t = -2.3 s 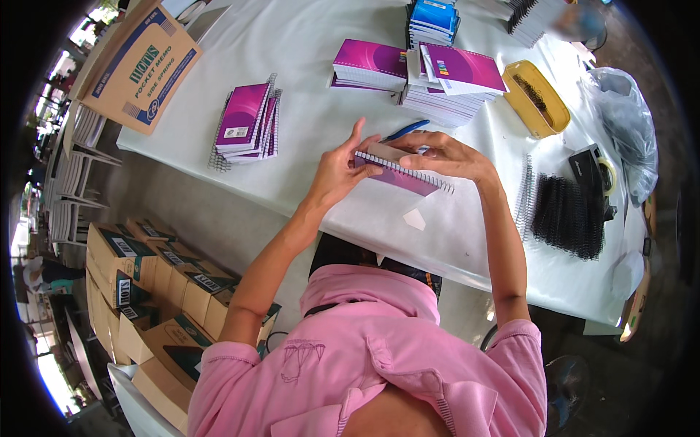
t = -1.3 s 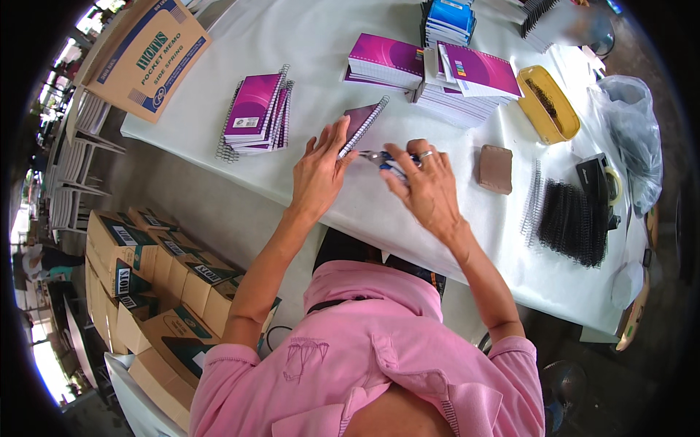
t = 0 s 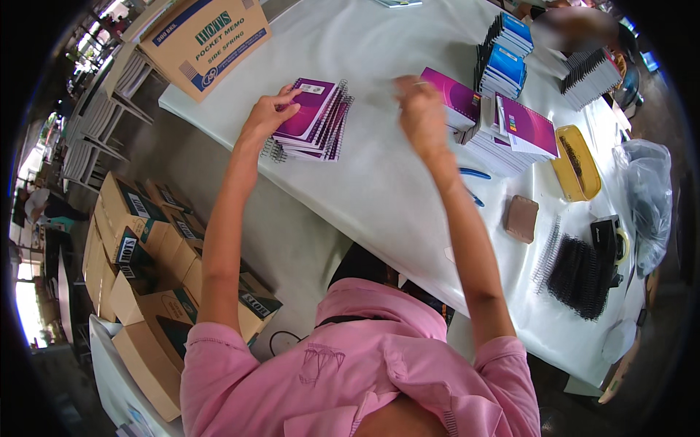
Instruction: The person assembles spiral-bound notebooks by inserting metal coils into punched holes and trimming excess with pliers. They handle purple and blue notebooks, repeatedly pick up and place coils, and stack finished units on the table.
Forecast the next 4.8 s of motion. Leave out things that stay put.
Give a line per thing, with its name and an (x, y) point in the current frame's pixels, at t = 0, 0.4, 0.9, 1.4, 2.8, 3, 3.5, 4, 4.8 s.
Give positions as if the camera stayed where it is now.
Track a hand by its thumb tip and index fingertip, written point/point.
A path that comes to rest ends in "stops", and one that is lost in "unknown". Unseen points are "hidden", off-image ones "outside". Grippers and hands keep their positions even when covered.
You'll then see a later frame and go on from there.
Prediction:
purple notebook: (453, 93) (442, 92) (433, 110) (440, 210) (447, 209) (442, 208) (440, 206) (440, 206) (424, 227)
black spiral coil: hidden hidden hidden hidden (553, 240) (517, 224) (499, 225) (499, 229) (454, 269)
left hand: (299, 108)/(301, 93) (354, 100)/(343, 82) (438, 149)/(422, 98) (429, 211)/(434, 167) (455, 215)/(472, 183) (453, 215)/(471, 183) (453, 215)/(473, 184) (456, 220)/(475, 189) (423, 237)/(445, 217)
right hand: (397, 105)/(391, 87) (444, 112)/(441, 97) (426, 115)/(433, 115) (433, 219)/(442, 209) (563, 215)/(564, 209) (501, 220)/(504, 206) (473, 224)/(475, 210) (476, 222)/(482, 212) (518, 208)/(528, 199)

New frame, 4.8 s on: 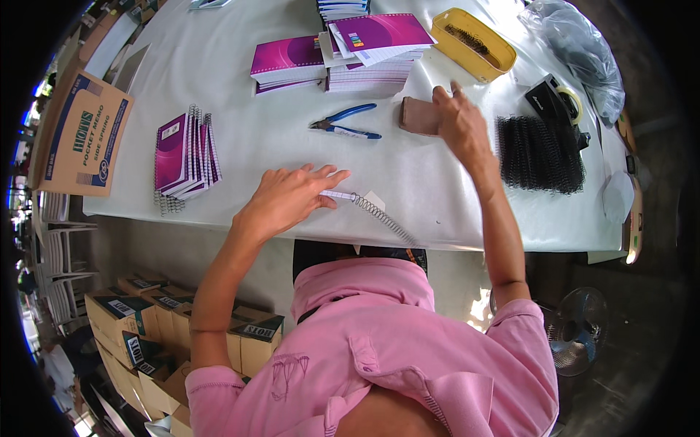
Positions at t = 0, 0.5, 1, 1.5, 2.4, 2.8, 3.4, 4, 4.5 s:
purple notebook: (315, 197) (335, 178) (354, 159) (342, 163) (309, 157) (330, 150) (334, 149) (338, 150) (329, 143)
brown block: (422, 116) (373, 164) (373, 149) (373, 144) (366, 133) (359, 130) (350, 131) (385, 113) (419, 114)
black spiral coil: (383, 216) (393, 183) (405, 164) (396, 167) (380, 165) (377, 151) (362, 152) (350, 147) (354, 138)
left hand: (332, 203)/(345, 171) (350, 192)/(336, 143) (362, 181)/(342, 129) (353, 175)/(339, 127) (330, 165)/(317, 122) (328, 152)/(293, 83) (323, 148)/(286, 102) (320, 148)/(296, 102) (309, 148)/(316, 123)
right hand: (427, 117)/(433, 103) (393, 162)/(374, 156) (403, 140)/(370, 137) (397, 141)/(365, 142) (384, 136)/(354, 136) (367, 134)/(348, 130) (369, 129)/(343, 124) (385, 123)/(372, 109) (320, 144)/(313, 129)

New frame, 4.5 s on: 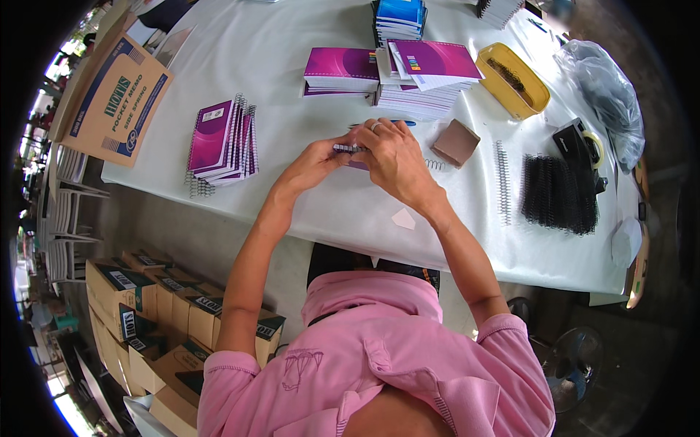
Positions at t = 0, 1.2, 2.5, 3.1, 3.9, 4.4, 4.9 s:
purple notebook: (370, 156) (320, 143) (212, 133) stops
purple notebook: (341, 63) (341, 63) (349, 108) (371, 176) (361, 177) stops
blue-handled pliers: (385, 125) (348, 191) (389, 145) stops
black spiral coil: (394, 156) (330, 143) (231, 129) stops
black spiral coil: hidden hidden hidden (511, 185) (475, 172) (448, 175) (457, 168)
black spiral coil: hidden hidden hidden (515, 187) (483, 179) (485, 176) (459, 187)
left hand: (349, 158)/(359, 135) (320, 170)/(315, 135) (350, 143)/(335, 102) (380, 176)/(366, 117) (391, 182)/(407, 150) (393, 177)/(405, 144) (394, 177)/(402, 143)
right hand: (363, 156)/(358, 141) (347, 183)/(341, 184) (351, 110)/(366, 97) (378, 183)/(383, 173) (454, 158)/(452, 151) (418, 185)/(413, 173) (419, 180)/(414, 170)

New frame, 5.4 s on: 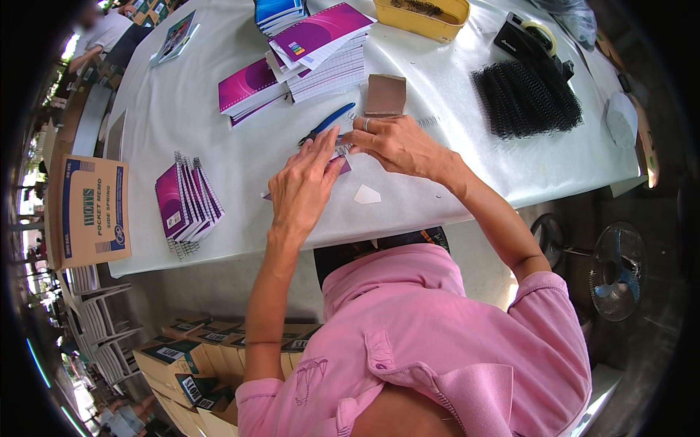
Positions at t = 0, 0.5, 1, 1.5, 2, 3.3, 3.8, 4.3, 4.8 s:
brown block: (385, 95) (385, 95) (376, 94) (342, 141) (335, 127) (324, 136) (318, 146) (307, 151) (322, 134)
black spiral coil: (388, 134) (381, 166) (380, 162) (379, 145) (375, 144) (347, 152) (348, 156) (336, 164) (326, 166)
black spiral coil: (399, 147) (392, 147) (469, 98) stops
left hand: (343, 164)/(334, 128) (354, 178)/(357, 142) (332, 186)/(324, 131) (330, 175)/(308, 127) (323, 168)/(296, 127) (314, 175)/(273, 124) (314, 169)/(254, 135) (316, 173)/(264, 135) (310, 173)/(271, 135)
right hand: (352, 155)/(351, 140) (395, 151)/(397, 135) (380, 122)/(365, 100) (358, 143)/(335, 139) (353, 130)/(320, 129) (331, 147)/(318, 145) (334, 136)/(317, 140) (315, 151)/(309, 151) (328, 140)/(323, 129)

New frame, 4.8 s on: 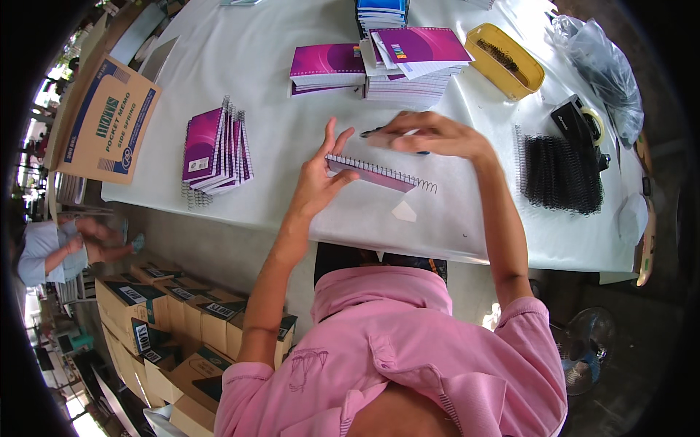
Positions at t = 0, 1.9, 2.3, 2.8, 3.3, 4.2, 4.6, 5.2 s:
purple notebook: (372, 174) (187, 108) (208, 145) (199, 148) stops
purple notebook: (327, 60) (327, 60) (328, 57) (340, 108) (363, 175) (368, 179) stops
brown block: (392, 140) (489, 143) stops
black spiral coil: (383, 170) (193, 131) (226, 136) (219, 138) stops
black spiral coil: (521, 160) (521, 160) (521, 160) (521, 160) (521, 160) (455, 169) (444, 177) (455, 184)
left hand: (362, 170)/(336, 118) (160, 113)/(162, 93) (210, 125)/(202, 99) (353, 147)/(337, 100) (367, 174)/(321, 117) (397, 185)/(393, 144) (398, 186)/(394, 145) (404, 190)/(409, 149)
right hand: (396, 148)/(387, 134) (206, 136)/(189, 119) (326, 79)/(319, 60) (355, 101)/(367, 88) (374, 181)/(381, 170) (428, 167)/(423, 155) (415, 181)/(409, 170) (414, 185)/(415, 172)

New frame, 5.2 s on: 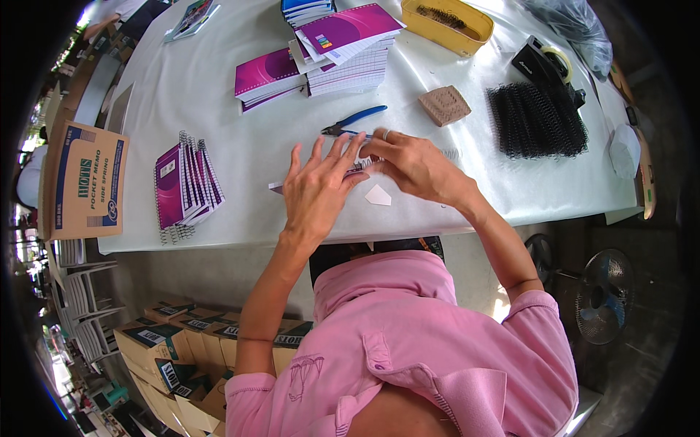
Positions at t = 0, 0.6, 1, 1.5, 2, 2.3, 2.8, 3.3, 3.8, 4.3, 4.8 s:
purple notebook: (318, 177) (314, 197) (312, 198) (303, 192) (309, 177) (308, 171) (305, 165) (310, 156) (321, 158) (318, 161) (229, 141)
blue-handled pliers: (352, 125) (352, 125) (352, 125) (352, 125) (352, 125) (352, 125) (352, 125) (352, 125) (352, 125) (352, 125) (340, 110)
brown block: (444, 106) (426, 96) (406, 115) (365, 166) (351, 149) (352, 138) (349, 130) (335, 131) (327, 132) (345, 117) (439, 90)
black spiral coil: (410, 157) (394, 192) (389, 190) (382, 175) (392, 164) (373, 154) (371, 143) (358, 145) (348, 147) (339, 149) (252, 135)
left hand: (366, 177)/(359, 135) (334, 205)/(346, 173) (340, 202)/(350, 165) (343, 196)/(330, 150) (342, 180)/(325, 136) (336, 173)/(321, 126) (330, 169)/(315, 136) (322, 162)/(290, 105) (317, 154)/(287, 115) (314, 154)/(302, 120) (265, 151)/(257, 124)
right hand: (372, 170)/(370, 156) (428, 87)/(425, 80) (407, 138)/(404, 111) (371, 171)/(352, 161) (371, 154)/(351, 145) (366, 141)/(345, 134) (362, 142)/(342, 133) (341, 140)/(327, 133) (334, 130)/(327, 125) (356, 123)/(350, 113) (348, 133)/(344, 108)

